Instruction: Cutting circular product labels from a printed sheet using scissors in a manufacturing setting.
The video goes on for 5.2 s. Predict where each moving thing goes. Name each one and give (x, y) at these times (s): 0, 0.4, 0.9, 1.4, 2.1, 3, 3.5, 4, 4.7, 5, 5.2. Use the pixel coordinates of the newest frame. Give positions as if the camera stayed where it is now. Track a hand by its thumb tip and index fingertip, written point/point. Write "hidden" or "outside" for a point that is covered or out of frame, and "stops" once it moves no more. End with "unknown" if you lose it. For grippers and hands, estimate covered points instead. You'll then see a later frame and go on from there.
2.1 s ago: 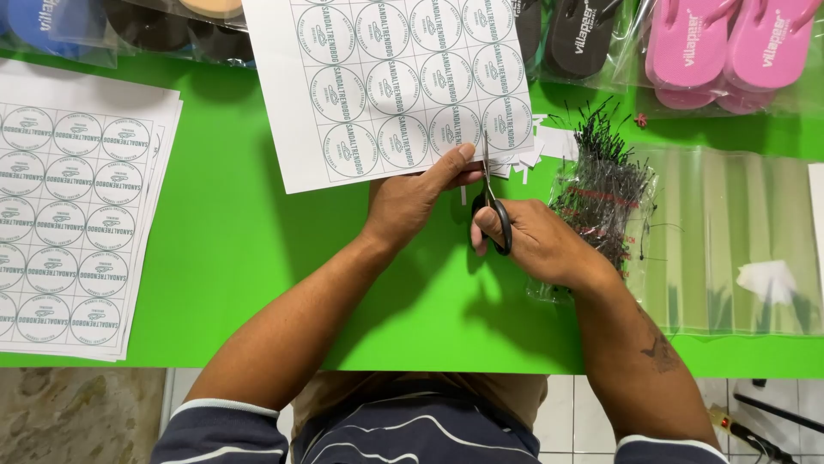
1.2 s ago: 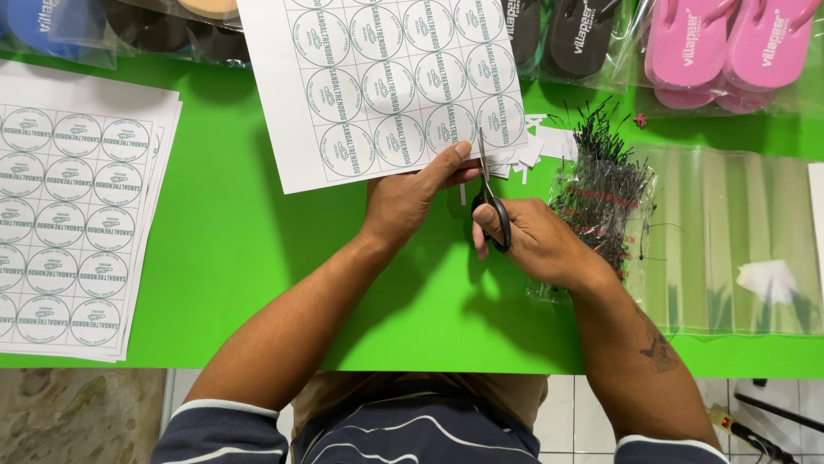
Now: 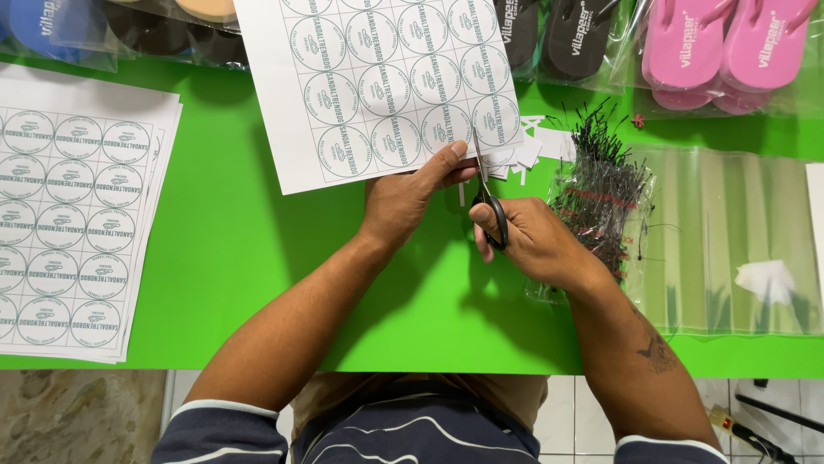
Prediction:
white sheet printed with round labels: (380, 68) (379, 69) (386, 72) (388, 73) (387, 73) (385, 72) (386, 71) (394, 75) stops
left hand: (464, 151)/(456, 135) (459, 159)/(452, 147) (469, 150)/(466, 144) (470, 153)/(464, 140) (469, 152)/(462, 139) (467, 155)/(462, 145) (463, 157)/(453, 156) (486, 158)/(464, 147) (476, 156)/(469, 148) (472, 163)/(466, 153) (470, 165)/(463, 158)

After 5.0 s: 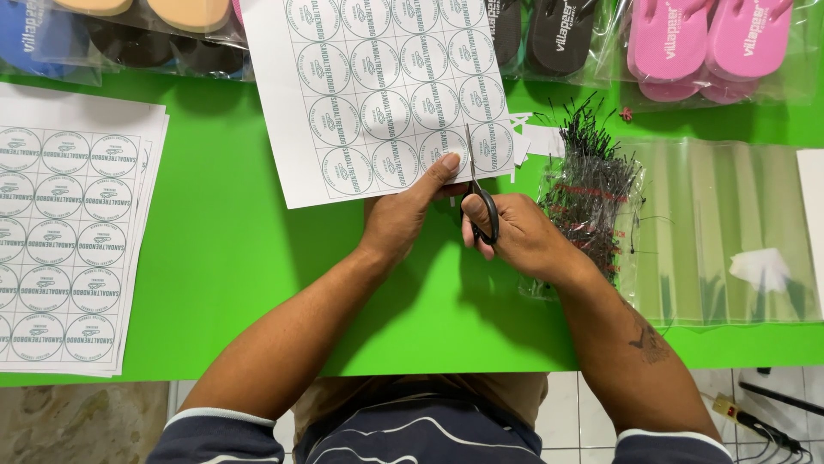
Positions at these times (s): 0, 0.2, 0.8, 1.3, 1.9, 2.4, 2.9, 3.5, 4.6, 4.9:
white sheet printed with round labels: (376, 81) (377, 80) (381, 82) (382, 85) (399, 83) (396, 84) (396, 85) (394, 85) stops
left hand: (458, 163)/(453, 154) (456, 166)/(450, 159) (449, 154)/(441, 157) (452, 163)/(441, 157) (464, 159)/(446, 143) (468, 157)/(443, 132) (467, 157)/(440, 125) stops

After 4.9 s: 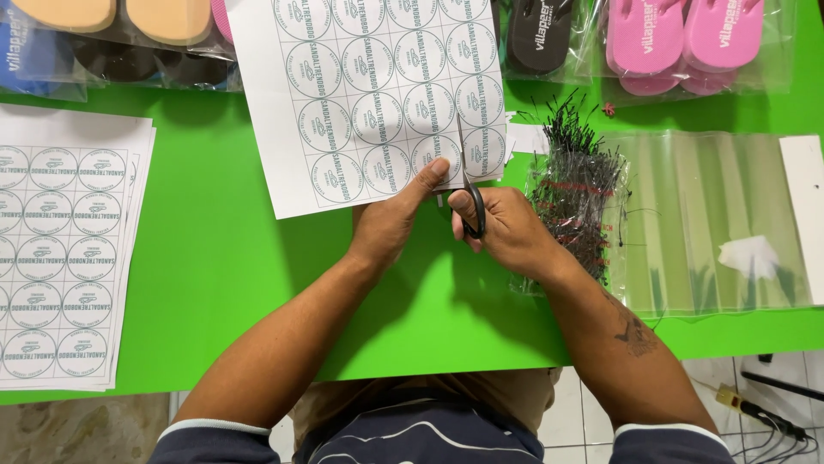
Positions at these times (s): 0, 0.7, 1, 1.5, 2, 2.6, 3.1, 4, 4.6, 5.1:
white sheet printed with round labels: (368, 86) (384, 95) (385, 94) (384, 93) (383, 93) (382, 92) (405, 101) (402, 101) stops
black-handled scissors: (467, 179) (478, 177) (478, 176) (477, 175) (476, 173) (476, 173) (494, 167) stops
left hand: (445, 154)/(418, 126) (466, 155)/(441, 139) (462, 165)/(444, 141) (461, 169)/(438, 140) (465, 170)/(438, 140) (464, 172)/(434, 139) (475, 173)/(457, 152) (483, 178)/(455, 146) (478, 179)/(451, 143) (480, 180)/(446, 142)
right hand: (449, 190)/(456, 239) (462, 183)/(464, 235) (464, 182)/(465, 233) (463, 181)/(465, 234) (460, 182)/(464, 233) (459, 183)/(468, 233) (473, 177)/(484, 231) (476, 171)/(489, 232) (474, 173)/(480, 230) (474, 172)/(477, 229)

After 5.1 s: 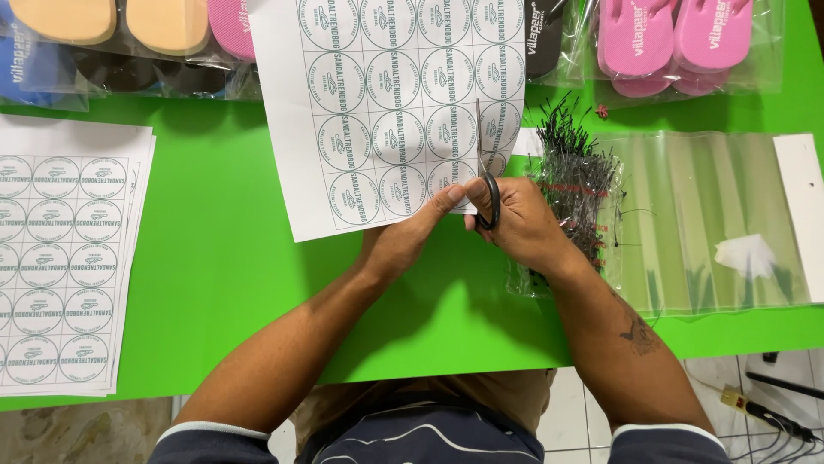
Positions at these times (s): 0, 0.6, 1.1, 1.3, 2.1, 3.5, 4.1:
white sheet printed with round labels: (391, 103) (413, 113) (412, 111) (410, 112) (408, 111) (424, 119) (422, 119)
black-handled scissors: (482, 168) (499, 162) (497, 162) (496, 161) (495, 159) (506, 157) (505, 155)
left hand: (471, 183)/(439, 146) (480, 182)/(459, 150) (485, 194)/(456, 157) (484, 191)/(453, 155) (482, 193)/(452, 154) (499, 200)/(463, 158) (497, 200)/(462, 158)
right hand: (465, 175)/(470, 231) (485, 169)/(491, 224) (484, 166)/(493, 225) (481, 168)/(493, 226) (479, 168)/(496, 226) (492, 162)/(500, 222) (491, 162)/(505, 221)

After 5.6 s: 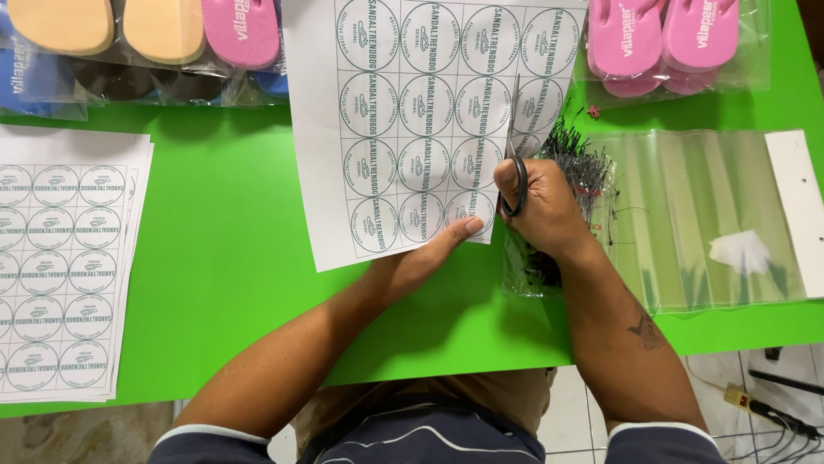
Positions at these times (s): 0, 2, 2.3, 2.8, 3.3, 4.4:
white sheet printed with round labels: (427, 129) (434, 111) (455, 102) (398, 151) (388, 173) (376, 195)
black-handled scissors: (511, 151) (522, 146) (515, 157) (481, 198) (459, 208) (457, 202)
left hand: (507, 209)/(463, 164) (418, 206)/(467, 224) (314, 126)/(386, 123) (170, 74)/(259, 40) (406, 98)/(394, 90) (417, 134)/(362, 138)
right hand: (497, 159)/(505, 216) (501, 159)/(515, 201) (487, 172)/(495, 209) (457, 226)/(507, 222) (439, 232)/(478, 234) (443, 222)/(474, 243)

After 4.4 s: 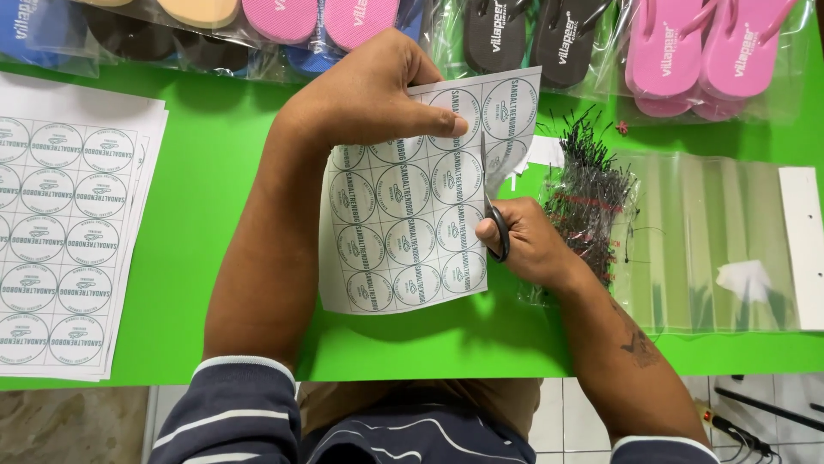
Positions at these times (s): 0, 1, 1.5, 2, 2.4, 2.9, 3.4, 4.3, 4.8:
white sheet printed with round labels: (415, 191) (415, 185) (416, 185) (424, 180) (432, 192) (432, 191) (430, 190) (429, 202) (428, 200)
left hand: (465, 131)/(409, 130) (461, 128)/(410, 128) (465, 127)/(415, 130) (470, 120)/(413, 119) (478, 135)/(420, 126) (477, 133)/(423, 130) (475, 131)/(420, 128) (480, 144)/(435, 148) (477, 141)/(421, 130)

